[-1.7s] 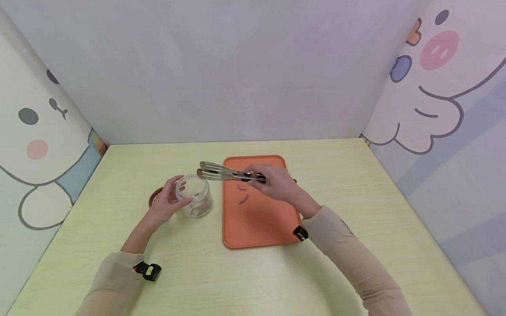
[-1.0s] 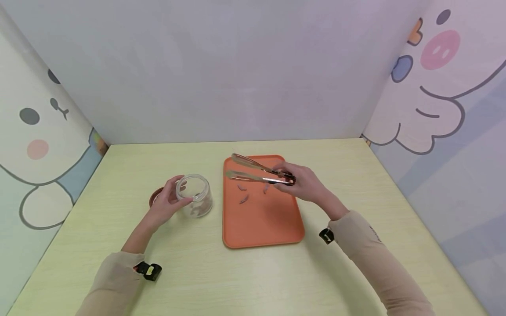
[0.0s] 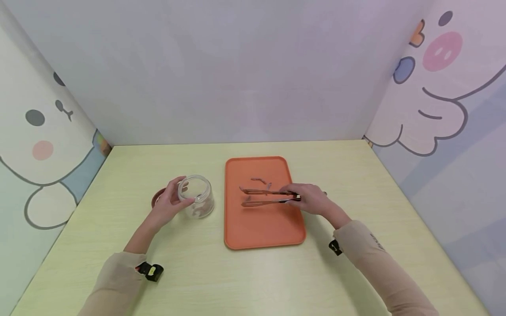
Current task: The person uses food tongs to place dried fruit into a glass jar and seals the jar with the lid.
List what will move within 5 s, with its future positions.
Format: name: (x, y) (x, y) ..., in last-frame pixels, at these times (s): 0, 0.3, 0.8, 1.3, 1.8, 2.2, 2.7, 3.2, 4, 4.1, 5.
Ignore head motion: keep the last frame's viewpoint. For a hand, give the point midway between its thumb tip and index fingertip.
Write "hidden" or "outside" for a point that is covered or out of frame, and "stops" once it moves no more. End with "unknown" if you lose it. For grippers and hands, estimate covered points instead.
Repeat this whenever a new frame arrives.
metal food tongs: (274, 197) (274, 196) (276, 200) (276, 204) (277, 203) (276, 197) (275, 186) (269, 177) (239, 181) stops
dried fruit strip: (247, 200) (247, 200) (247, 200) (244, 203) (244, 203) (244, 196) (240, 182) (232, 173) (199, 178) (196, 178) hidden
right hand: (284, 200) (284, 200) (286, 205) (287, 208) (287, 209) (287, 204) (286, 193) (281, 184) (251, 187) (247, 188) (245, 189)

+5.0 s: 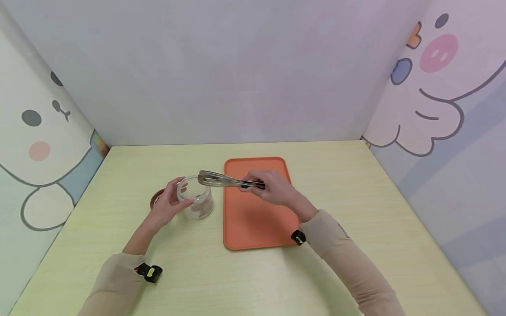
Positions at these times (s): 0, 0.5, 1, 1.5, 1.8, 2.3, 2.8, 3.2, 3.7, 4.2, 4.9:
metal food tongs: (236, 182) (252, 180) (268, 180) (272, 187) (271, 190) (270, 192) (270, 194) (271, 194) (273, 189) (269, 183) (246, 183)
short dried fruit strip: (242, 190) (242, 190) (242, 190) (242, 190) (242, 190) (242, 190) (243, 190) (243, 190) (244, 184) (238, 177) (209, 177)
right hand: (244, 189) (262, 186) (278, 187) (282, 194) (281, 197) (279, 198) (279, 200) (280, 201) (282, 197) (280, 192) (259, 191)

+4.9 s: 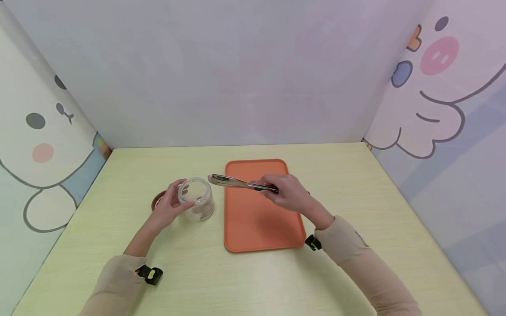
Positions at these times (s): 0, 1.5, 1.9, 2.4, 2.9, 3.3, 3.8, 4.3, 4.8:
metal food tongs: (247, 184) (259, 180) (279, 177) (288, 180) (285, 185) (285, 186) (285, 187) (285, 187) (288, 183)
right hand: (259, 193) (270, 187) (290, 184) (299, 188) (295, 193) (294, 192) (294, 193) (295, 194) (297, 190)

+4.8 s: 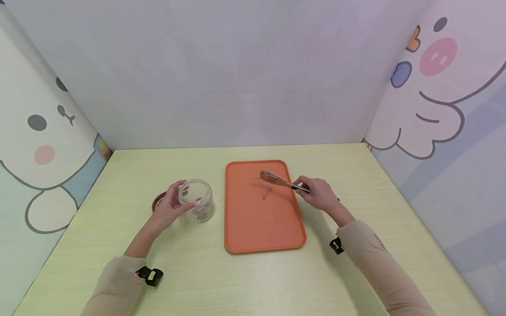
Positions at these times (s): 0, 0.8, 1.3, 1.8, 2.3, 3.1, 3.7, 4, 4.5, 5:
metal food tongs: (288, 183) (276, 183) (259, 182) (240, 187) (236, 190) (275, 177) (300, 184) (303, 187) (298, 190) (296, 194)
long curved dried fruit strip: (259, 178) (244, 178) (220, 179) (200, 187) hidden hidden hidden hidden hidden hidden
right hand: (296, 191) (287, 191) (270, 190) (251, 195) (246, 197) (286, 185) (310, 192) (314, 195) (307, 196) (304, 198)

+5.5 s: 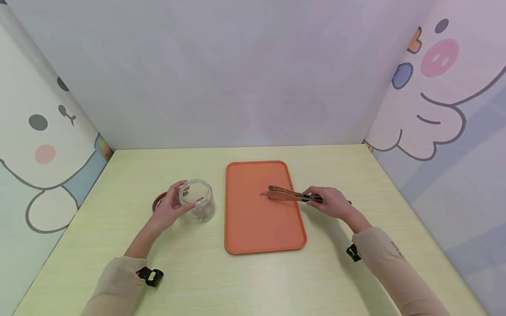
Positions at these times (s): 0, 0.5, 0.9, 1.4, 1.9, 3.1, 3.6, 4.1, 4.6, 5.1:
metal food tongs: (298, 196) (297, 198) (298, 198) (297, 191) (287, 186) (242, 186) (235, 187) (247, 179) (274, 171) (301, 176)
pale dried fruit strip: (266, 194) (265, 193) (265, 193) (263, 186) (250, 181) (202, 184) (198, 192) hidden hidden hidden
right hand: (307, 202) (307, 204) (306, 204) (307, 199) (298, 194) (254, 192) (244, 195) (258, 187) (284, 181) (309, 187)

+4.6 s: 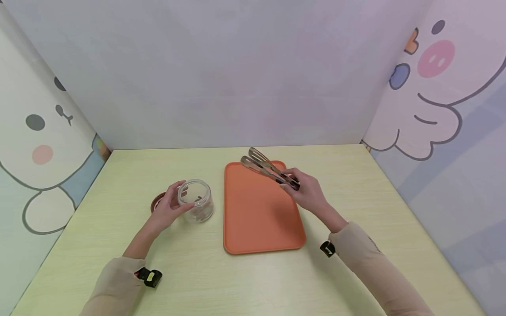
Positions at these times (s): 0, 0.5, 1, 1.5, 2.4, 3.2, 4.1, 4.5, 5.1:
metal food tongs: (273, 171) (300, 176) (318, 187) (336, 195) (339, 210) stops
right hand: (282, 181) (307, 187) (325, 194) (341, 198) (342, 207) (341, 205) (295, 193) (264, 197) (233, 203)

